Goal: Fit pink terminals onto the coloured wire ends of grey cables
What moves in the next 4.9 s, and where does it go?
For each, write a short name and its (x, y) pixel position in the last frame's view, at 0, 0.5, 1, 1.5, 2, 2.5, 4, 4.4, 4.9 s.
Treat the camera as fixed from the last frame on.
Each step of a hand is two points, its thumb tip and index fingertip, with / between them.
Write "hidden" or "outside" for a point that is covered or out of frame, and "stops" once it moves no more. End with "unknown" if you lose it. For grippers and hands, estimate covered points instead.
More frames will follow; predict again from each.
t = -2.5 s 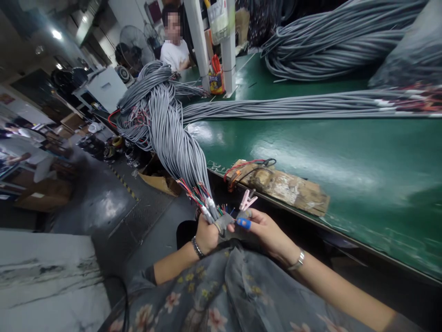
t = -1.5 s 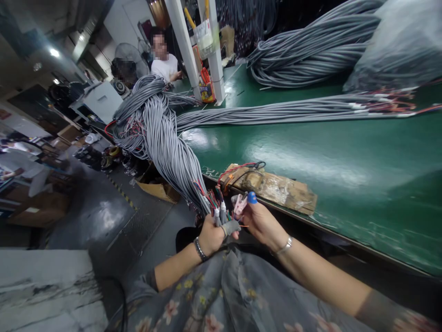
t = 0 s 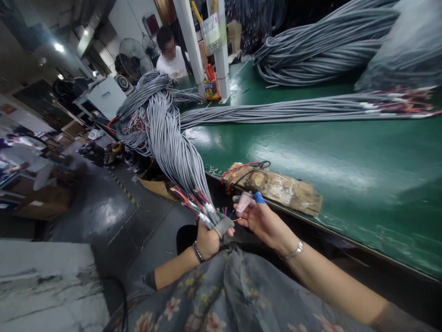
bunch of grey cables with coloured wire ends: (212, 217) (212, 210) (214, 213) (209, 214) (207, 217) (194, 223) (231, 223) (232, 227) (216, 219)
left hand: (229, 217)/(230, 227) (228, 209)/(229, 219) (230, 213)/(229, 224) (230, 220)/(229, 213) (232, 232)/(228, 220) (217, 236)/(220, 219) (241, 232)/(241, 233) (240, 241)/(234, 243) (237, 224)/(231, 235)
right hand: (251, 192)/(239, 201) (248, 196)/(239, 199) (255, 195)/(241, 201) (264, 211)/(250, 214) (223, 232)/(221, 227) (233, 232)/(228, 224) (236, 231)/(233, 225) (238, 233)/(240, 235) (238, 225)/(241, 229)

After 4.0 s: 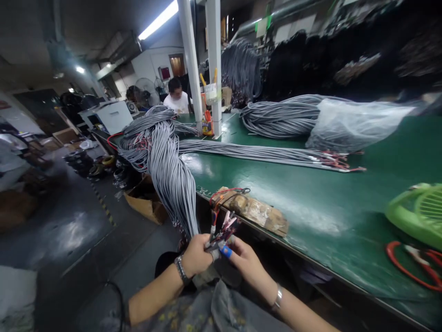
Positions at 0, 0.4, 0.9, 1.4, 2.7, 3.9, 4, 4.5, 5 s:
bunch of grey cables with coloured wire ends: (215, 242) (216, 246) (203, 236) (203, 234) (203, 221) (208, 225) (208, 225) (209, 223) (207, 229)
left hand: (224, 252)/(224, 254) (223, 261)/(217, 264) (221, 241)/(215, 254) (222, 240)/(214, 253) (218, 240)/(212, 243) (226, 240)/(219, 247) (228, 239)/(220, 246) (229, 239)/(219, 245) (228, 242)/(219, 250)
right hand: (220, 247)/(217, 244) (222, 249)/(223, 255) (222, 241)/(224, 248) (222, 240)/(222, 246) (236, 217)/(223, 228) (237, 214)/(226, 225) (239, 215)/(227, 227) (234, 213)/(223, 221) (235, 213)/(224, 220)

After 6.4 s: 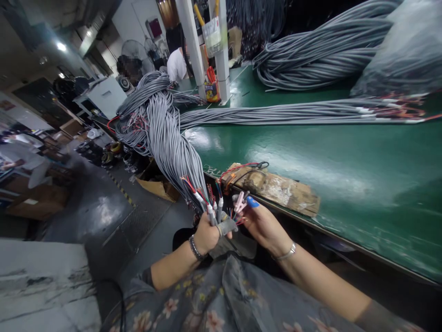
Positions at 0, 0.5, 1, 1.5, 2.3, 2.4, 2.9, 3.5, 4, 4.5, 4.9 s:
bunch of grey cables with coloured wire ends: (215, 213) (218, 209) (219, 211) (220, 214) (217, 218) (217, 217) (220, 212) (218, 217) (217, 213) (218, 206) (217, 204)

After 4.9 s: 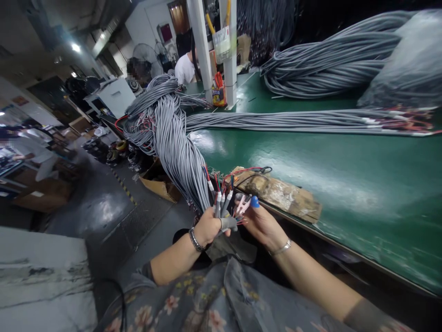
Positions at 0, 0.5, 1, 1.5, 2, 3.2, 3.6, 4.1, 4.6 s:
bunch of grey cables with coloured wire ends: (220, 205) (218, 211) (216, 214) (219, 213) (214, 217) (215, 219) (221, 222) (218, 216) (214, 215)
left hand: (241, 219)/(233, 227) (239, 224)/(230, 233) (234, 218)/(231, 232) (238, 217)/(232, 232) (232, 218)/(229, 231) (235, 220)/(231, 233) (242, 228)/(231, 233) (238, 222)/(234, 235) (233, 216)/(234, 233)
right hand: (251, 196)/(236, 197) (253, 198)/(240, 199) (250, 199)/(239, 201) (250, 199)/(239, 202) (250, 200)/(239, 201) (254, 202)/(239, 205) (236, 223)/(237, 225) (237, 220)/(239, 225) (236, 222)/(240, 227)

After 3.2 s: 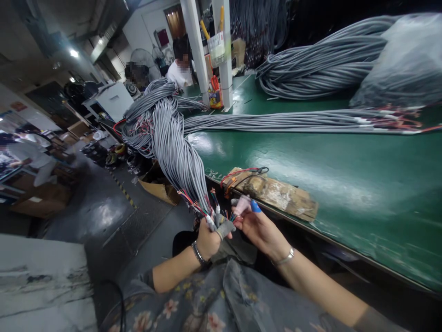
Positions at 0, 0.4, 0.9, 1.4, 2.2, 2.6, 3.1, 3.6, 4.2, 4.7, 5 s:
left hand: (234, 221)/(230, 234) (241, 229)/(231, 234) (237, 223)/(233, 236) (232, 217)/(234, 234) (231, 219)/(230, 234) (234, 223)/(229, 238) (233, 220)/(230, 236) (234, 222)/(231, 236) (241, 218)/(235, 236) (234, 219)/(230, 237) (234, 219)/(231, 234)
right hand: (252, 203)/(237, 206) (234, 224)/(236, 226) (236, 221)/(238, 226) (235, 223)/(239, 228) (233, 221)/(237, 228) (231, 220)/(231, 224) (232, 219)/(232, 224) (251, 197)/(234, 203) (250, 198)/(238, 206) (249, 200)/(239, 204) (250, 198)/(235, 205)

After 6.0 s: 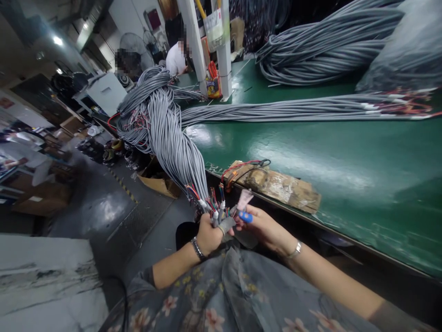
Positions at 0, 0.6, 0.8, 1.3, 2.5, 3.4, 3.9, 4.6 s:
left hand: (238, 217)/(231, 233) (241, 222)/(233, 236) (242, 223)/(233, 234) (240, 220)/(233, 235) (244, 213)/(239, 230) (238, 212)/(235, 230) (237, 215)/(235, 226) (235, 222)/(236, 220)
right hand: (239, 214)/(236, 217) (235, 220)/(234, 220) (233, 218)/(234, 219) (233, 216)/(233, 217) (249, 194)/(234, 197) (249, 194)/(240, 202) (238, 214)/(243, 222) (248, 197)/(246, 211)

